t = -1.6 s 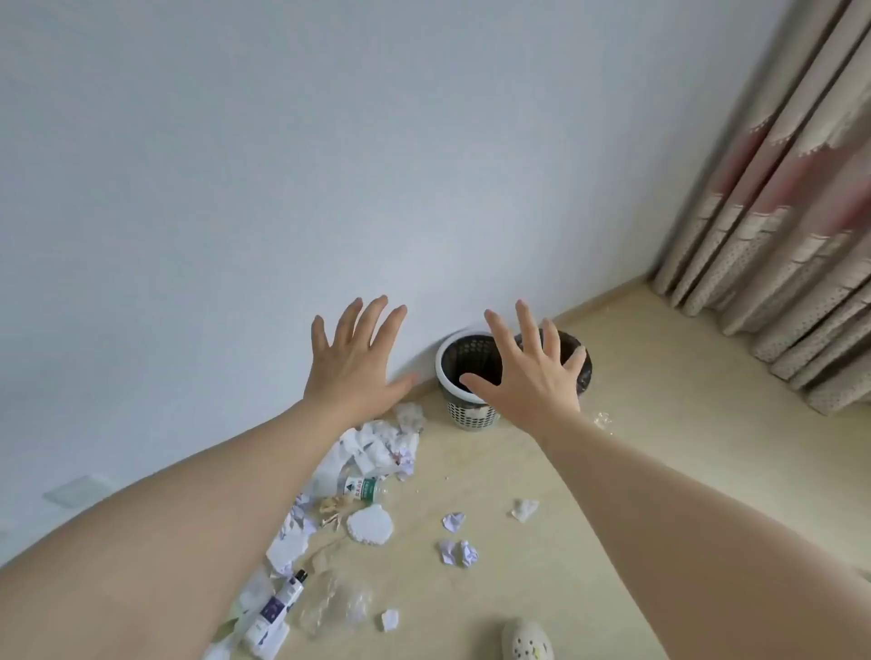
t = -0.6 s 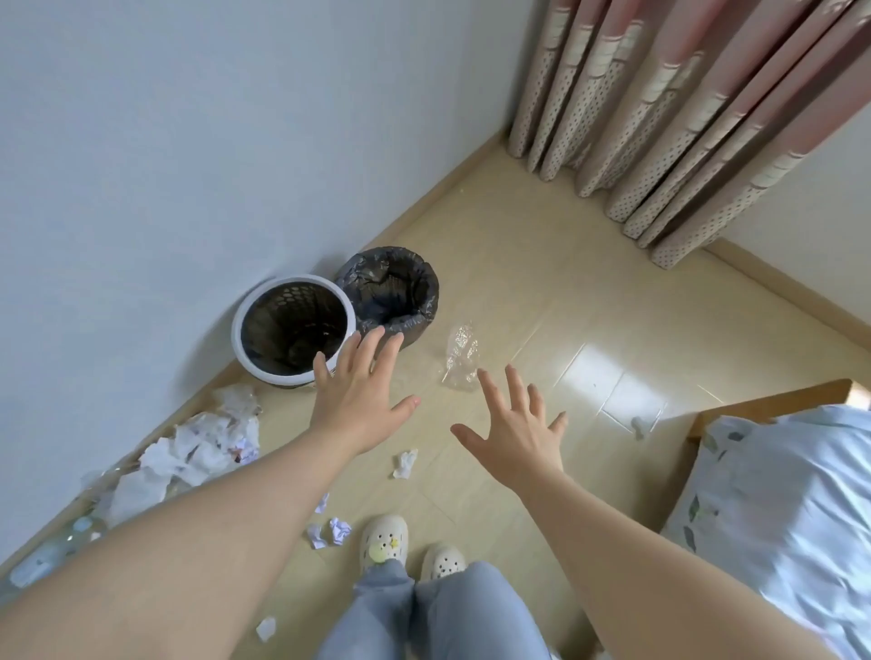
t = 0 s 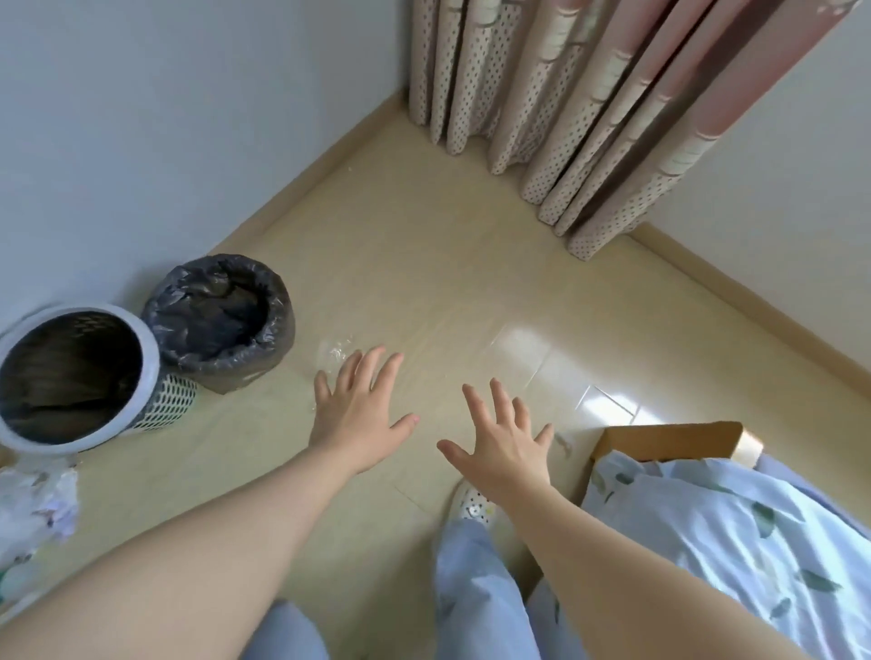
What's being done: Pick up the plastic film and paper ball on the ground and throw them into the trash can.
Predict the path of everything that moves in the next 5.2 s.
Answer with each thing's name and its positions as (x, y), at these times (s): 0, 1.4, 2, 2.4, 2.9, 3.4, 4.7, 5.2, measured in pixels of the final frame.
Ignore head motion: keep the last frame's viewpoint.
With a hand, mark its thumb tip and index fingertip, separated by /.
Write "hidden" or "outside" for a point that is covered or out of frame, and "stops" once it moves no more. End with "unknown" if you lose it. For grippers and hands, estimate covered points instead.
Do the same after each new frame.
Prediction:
small white paper scrap: (563, 442) (563, 442) (563, 442) (563, 442) (590, 395) (578, 325) (377, 378) (354, 362)
small clear plastic film: (335, 354) (335, 354) (335, 354) (335, 354) (335, 354) (335, 354) (335, 354) (339, 377)
left hand: (418, 403)/(397, 344) (535, 382)/(540, 360) (623, 331)/(626, 310) (616, 322)/(618, 306) (614, 318)/(607, 305) (592, 270)/(579, 259) (321, 389)/(311, 393) (311, 399)/(290, 416)
right hand: (439, 431)/(468, 375) (595, 378)/(605, 374) (658, 353)/(666, 348) (640, 351)/(653, 340) (640, 353)/(636, 348) (634, 285)/(620, 281) (360, 358)/(354, 366) (336, 356)/(332, 361)

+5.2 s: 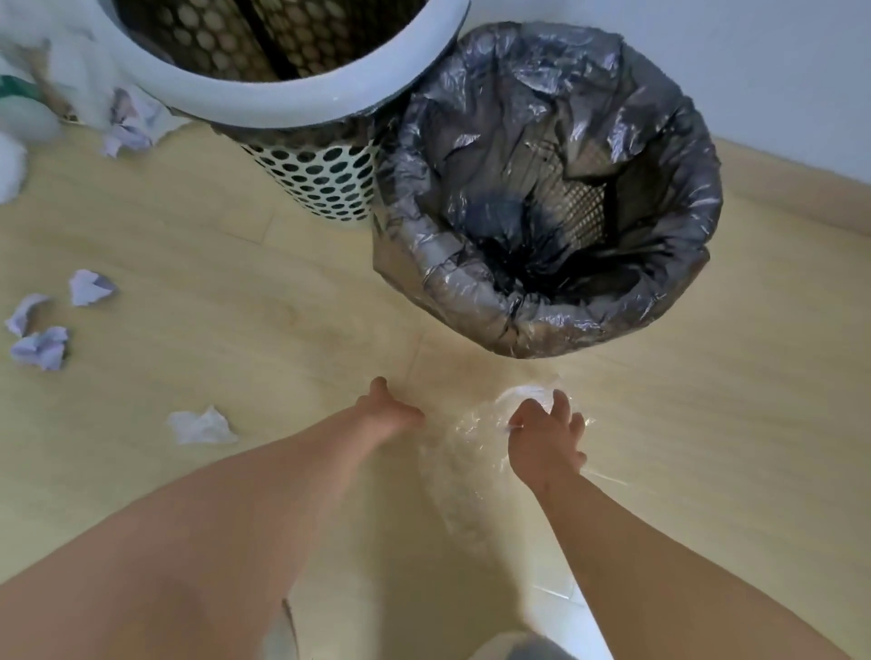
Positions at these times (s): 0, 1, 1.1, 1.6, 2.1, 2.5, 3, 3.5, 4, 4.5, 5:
small clear plastic film: (483, 456) (363, 318) (356, 326) (317, 338) (338, 375) (293, 316) (588, 143) (561, 184) (537, 148) (490, 191) (490, 191)
crumpled white tissue: (201, 426) (201, 426) (201, 426) (201, 426) (210, 433) (278, 281) (571, 119) (525, 221) hidden hidden hidden
blue trash can with black liner: (547, 191) (547, 191) (547, 191) (547, 191) (547, 191) (547, 191) (547, 191) (547, 191) (547, 191) (538, 218) (510, 261)
left hand: (420, 415)/(378, 379) (344, 303)/(336, 310) (337, 312)/(322, 323) (289, 340)/(296, 290) (205, 405)/(223, 399) (262, 285)/(258, 289) (520, 118)/(549, 105) (500, 179)/(511, 170) (530, 201)/(547, 173) (493, 220)/(496, 222) (378, 206)/(378, 160)
right hand: (525, 431)/(509, 422) (361, 302)/(375, 302) (331, 304)/(342, 306) (301, 347)/(301, 316) (333, 373)/(340, 341) (305, 306)/(296, 284) (592, 160)/(649, 82) (557, 243)/(561, 224) (563, 225)/(568, 200) (554, 265)/(553, 251) (409, 339)/(401, 309)

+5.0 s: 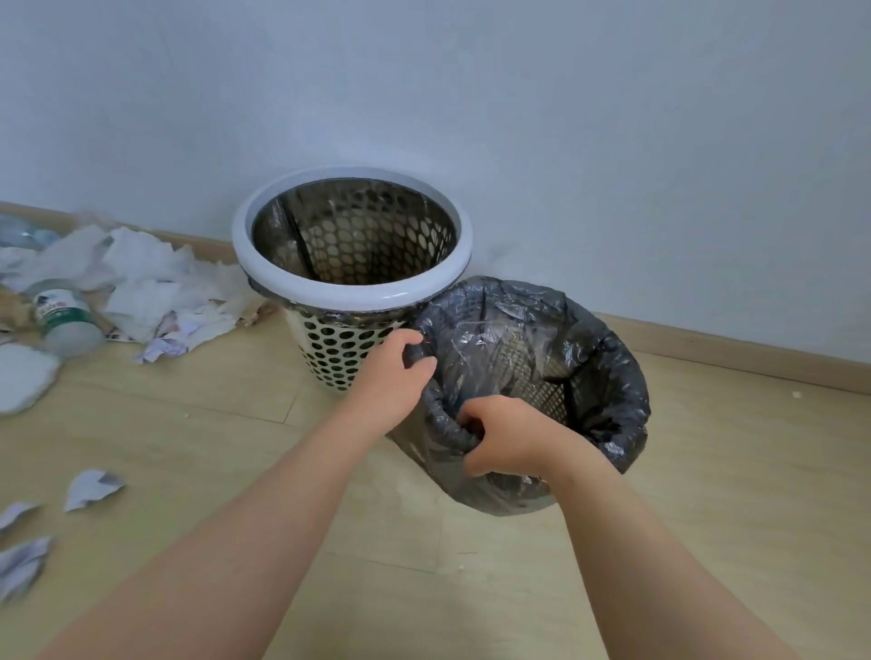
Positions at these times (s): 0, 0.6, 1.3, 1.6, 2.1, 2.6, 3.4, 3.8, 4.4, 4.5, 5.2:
blue trash can with black liner: (524, 392) (317, 482) (331, 480) stops
lavender paper ball: (14, 514) (14, 514) (14, 514) (14, 514) (14, 514) (14, 514) (14, 514) (14, 514) (11, 515) (10, 515) outside
lavender paper ball: (22, 567) (22, 567) (22, 567) (22, 567) (22, 567) (22, 567) (22, 567) (22, 567) (22, 567) (22, 567) outside
left hand: (432, 357)/(424, 330) (193, 392)/(177, 354) (103, 337)/(89, 321) outside outside outside outside outside (4, 520)/(14, 518) (20, 506)/(15, 505) outside
right hand: (467, 458)/(456, 434) (312, 448)/(329, 445) (199, 410)/(215, 422) outside outside outside outside outside/(45, 510) (17, 578)/(3, 564) (32, 571)/(24, 556) outside/(38, 551)

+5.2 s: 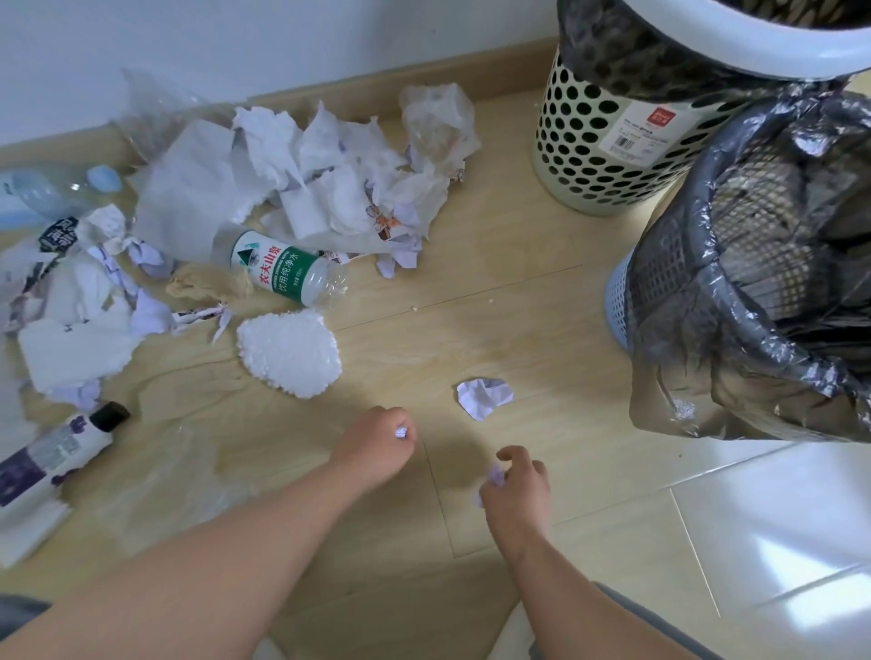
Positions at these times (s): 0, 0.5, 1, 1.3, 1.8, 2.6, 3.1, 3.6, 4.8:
blue trash can with black liner: (755, 272) (755, 272) (755, 272) (755, 272) (755, 272) (755, 272) (755, 272) (747, 296) (594, 259)
lavender paper ball: (483, 396) (459, 428) (398, 471) (384, 482) (400, 468) (469, 335) outside hidden hidden
lavender paper ball: (401, 431) (361, 425) (322, 493) (325, 504) (331, 498) (363, 322) (841, 172) hidden hidden
lavender paper ball: (491, 483) hidden hidden hidden (396, 506) (447, 382) outside hidden hidden
small white foam piece: (291, 558) (291, 558) (291, 558) (291, 558) (315, 563) (381, 357) (859, 229) hidden hidden
left hand: (401, 435)/(412, 443) (369, 426)/(379, 432) (313, 491)/(327, 485) (273, 580)/(313, 518) (320, 570)/(334, 503) (393, 329)/(382, 292) outside/(859, 111) (745, 201)/(723, 140) (301, 166)/(307, 151)
right hand: (497, 487)/(494, 451) (485, 452)/(464, 416) (405, 469)/(406, 475) (392, 477)/(391, 483) (410, 467)/(407, 470) (458, 329)/(461, 329) outside outside (410, 141)/(395, 124)

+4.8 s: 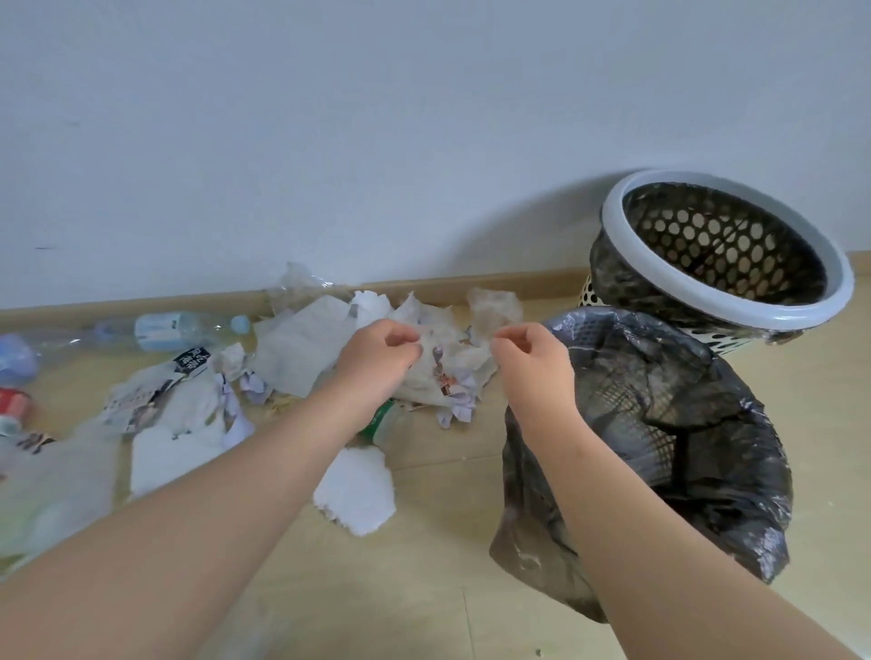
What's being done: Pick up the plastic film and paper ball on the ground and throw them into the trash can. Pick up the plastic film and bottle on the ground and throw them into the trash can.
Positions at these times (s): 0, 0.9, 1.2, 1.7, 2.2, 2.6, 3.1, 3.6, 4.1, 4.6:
crinkled clear plastic film: (245, 629) (193, 647) (226, 578) (230, 467) (314, 427) (230, 496) (167, 546) (195, 532) (218, 509) (220, 517)
frosted plastic bag: (61, 490) (61, 490) (61, 490) (61, 490) (61, 490) (61, 490) (60, 498) (123, 479) (159, 497) (162, 500)
left hand: (419, 344)/(424, 335) outside/(226, 572) (247, 557)/(256, 542) (267, 413)/(241, 429) (342, 402)/(343, 386) (173, 476)/(182, 462) (172, 501)/(154, 474) (166, 512)/(171, 472) (180, 539)/(198, 522) (185, 569)/(207, 503)
right hand: (500, 339)/(490, 328) (247, 627)/(249, 547) (253, 600)/(270, 517) (320, 431)/(351, 450) (342, 398)/(353, 377) (282, 452)/(288, 434) (229, 510)/(222, 497) (258, 490)/(253, 478) (279, 464)/(281, 448) (289, 460)/(290, 445)

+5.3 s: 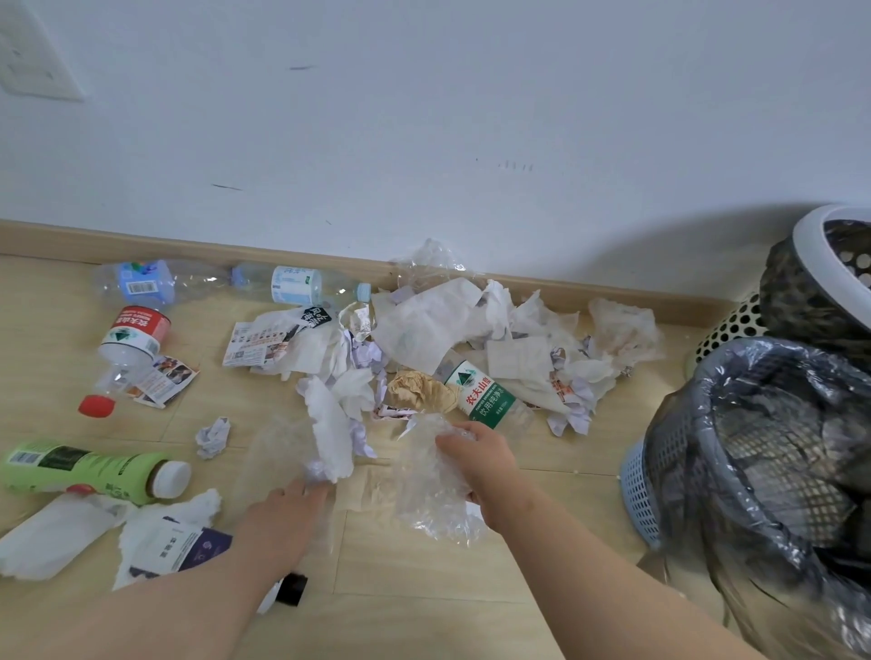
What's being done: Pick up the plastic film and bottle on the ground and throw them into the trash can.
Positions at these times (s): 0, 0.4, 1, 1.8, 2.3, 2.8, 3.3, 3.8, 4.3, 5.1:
blue trash can with black liner: (755, 483) (755, 483) (755, 483) (755, 483) (755, 483) (741, 515) (686, 504) (706, 487) stops
crinkled clear plastic film: (435, 483) (446, 460) (523, 378) (536, 316) (681, 292) (735, 433) (678, 465) (736, 481) (736, 481) hidden
frosted plastic bag: (283, 469) (350, 409) (472, 312) (524, 328) (681, 310) hidden hidden hidden hidden hidden
white and purple bottle with black cap: (211, 555) (211, 555) (211, 555) (211, 555) (211, 555) (211, 555) (211, 555) (211, 555) (211, 555) (248, 533)
jagged white foam sheet: (328, 429) (389, 390) (442, 394) stops
left hand: (281, 561)/(314, 494) (382, 435)/(379, 441) (443, 284)/(457, 266) (522, 306)/(525, 278) (641, 305)/(652, 286) (736, 412)/(754, 398) (672, 388)/(708, 373) (529, 323)/(537, 315) (371, 388)/(380, 385) (275, 550)/(292, 494)
right hand: (440, 437)/(440, 426) (457, 420)/(454, 409) (553, 334)/(546, 336) (528, 313)/(539, 289) (660, 306)/(686, 267) (733, 467)/(758, 445) (676, 480)/(673, 459) (639, 308)/(630, 312) (436, 424)/(433, 429) (366, 487)/(365, 476)

